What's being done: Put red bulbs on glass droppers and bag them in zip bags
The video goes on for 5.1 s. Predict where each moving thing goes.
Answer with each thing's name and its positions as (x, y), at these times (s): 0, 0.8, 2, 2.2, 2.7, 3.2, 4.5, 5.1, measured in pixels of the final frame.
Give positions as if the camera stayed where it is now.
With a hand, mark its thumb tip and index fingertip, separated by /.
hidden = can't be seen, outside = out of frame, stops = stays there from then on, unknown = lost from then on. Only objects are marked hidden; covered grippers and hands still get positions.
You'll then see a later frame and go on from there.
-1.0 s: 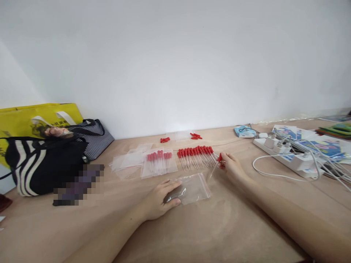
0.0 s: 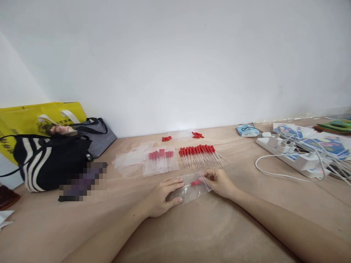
glass dropper with red bulb: hidden (217, 154) (195, 185) (193, 189) (193, 191) (193, 191) hidden hidden
glass dropper with red bulb: hidden hidden hidden hidden hidden (212, 155) (197, 178) (192, 183)
left hand: (182, 200)/(186, 185) (174, 197)/(182, 189) (176, 199)/(182, 185) (176, 199)/(182, 185) (176, 199)/(182, 185) (176, 201)/(183, 186) (178, 201)/(183, 179) (178, 200)/(182, 179)
right hand: (201, 179)/(199, 182) (211, 146)/(214, 151) (204, 182)/(202, 183) (203, 186)/(199, 181) (207, 169)/(207, 173) (207, 147)/(208, 148) (205, 171)/(207, 171) (201, 175)/(203, 177)

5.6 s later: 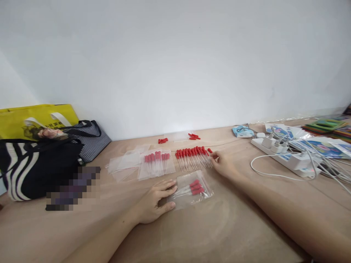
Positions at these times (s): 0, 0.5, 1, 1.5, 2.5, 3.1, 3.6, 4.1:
glass dropper with red bulb: (214, 156) (218, 152) (213, 165) (196, 176) (186, 186) stops
glass dropper with red bulb: hidden hidden hidden hidden hidden (210, 157) (214, 162) (211, 166)
right hand: (211, 160)/(210, 158) (215, 151)/(218, 144) (211, 162)/(218, 160) (200, 171)/(202, 172) (210, 159)/(211, 158) (200, 148)/(203, 150) (216, 147)/(217, 149) (220, 154)/(221, 155)

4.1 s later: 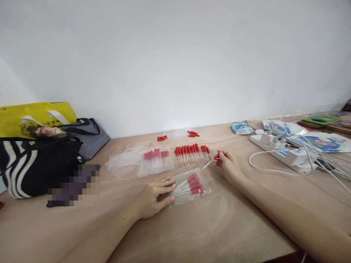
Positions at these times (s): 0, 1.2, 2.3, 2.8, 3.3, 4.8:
clear zip bag: (188, 186) (189, 186) (188, 185) (182, 191) (160, 175) (143, 166)
glass dropper with red bulb: (210, 162) (196, 174) (183, 179) hidden hidden hidden
left hand: (173, 199)/(178, 186) (174, 199)/(179, 184) (174, 198)/(178, 185) (187, 183)/(184, 170) (161, 167)/(155, 165) (118, 156)/(110, 154)
right hand: (219, 151)/(220, 152) (206, 165)/(208, 163) (199, 168)/(201, 175) (195, 180)/(198, 181) (197, 174)/(199, 165) (198, 175)/(198, 167)

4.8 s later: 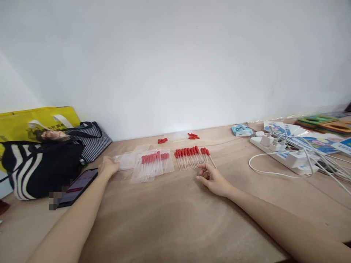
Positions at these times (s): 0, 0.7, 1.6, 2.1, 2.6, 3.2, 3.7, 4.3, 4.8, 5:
clear zip bag: (124, 162) (181, 187) (183, 191) (187, 190) stops
glass dropper with red bulb: (211, 157) (211, 157) (211, 157) (209, 157) (215, 156) (202, 173) (189, 186) (185, 185) stops
glass dropper with red bulb: hidden hidden hidden hidden (206, 158) (206, 158) (206, 158) (207, 157) (213, 158) (213, 165)
left hand: (119, 159)/(111, 157) (175, 188)/(171, 181) (178, 203)/(183, 183) (175, 201)/(182, 184) (178, 202)/(183, 185) (177, 202)/(182, 182) (178, 203)/(181, 185) (170, 197)/(175, 189) (171, 202)/(177, 189) (168, 200)/(176, 186)
right hand: (198, 178)/(197, 170) (198, 183)/(197, 185) (202, 217)/(187, 202) (207, 160)/(207, 160) (211, 152)/(213, 144) (205, 167)/(209, 164) (200, 184)/(199, 184) (207, 152)/(209, 151) (212, 150)/(210, 148) (215, 157)/(215, 154)

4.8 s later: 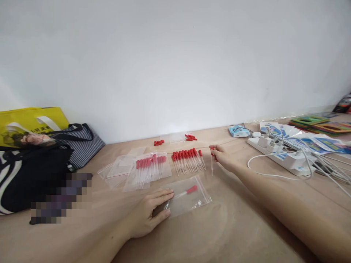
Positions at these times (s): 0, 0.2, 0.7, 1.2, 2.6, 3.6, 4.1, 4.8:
glass dropper with red bulb: (212, 161) (212, 168) (198, 181) (187, 193) (186, 194) (186, 194) (186, 194) hidden
glass dropper with red bulb: (202, 159) (202, 159) (202, 159) (202, 159) (204, 171) (185, 187) stops
glass dropper with red bulb: hidden hidden hidden hidden (199, 158) (200, 156) (204, 156) (195, 189)
right hand: (211, 153)/(208, 150) (214, 160)/(213, 156) (205, 175)/(207, 172) (199, 184)/(198, 186) (211, 162)/(212, 162) (196, 150)/(197, 151) (204, 144)/(204, 147) (208, 184)/(207, 182)

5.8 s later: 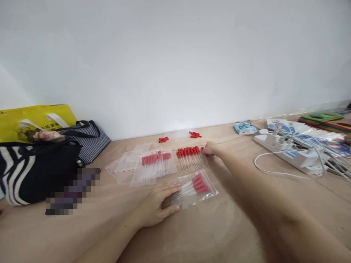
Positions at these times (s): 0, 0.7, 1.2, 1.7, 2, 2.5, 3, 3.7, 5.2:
clear zip bag: (195, 189) (194, 189) (193, 188) (193, 189) (193, 188) (193, 190) (192, 189) (187, 196) (132, 177)
glass dropper with red bulb: (205, 155) (222, 165) (224, 169) (209, 181) (198, 186) hidden hidden hidden hidden
right hand: (202, 154)/(204, 151) (226, 165)/(227, 163) (228, 170)/(229, 165) (215, 181)/(215, 179) (209, 182)/(203, 179) (203, 184)/(204, 186) (205, 179)/(204, 181) (201, 187)/(207, 184) (204, 178)/(201, 174)

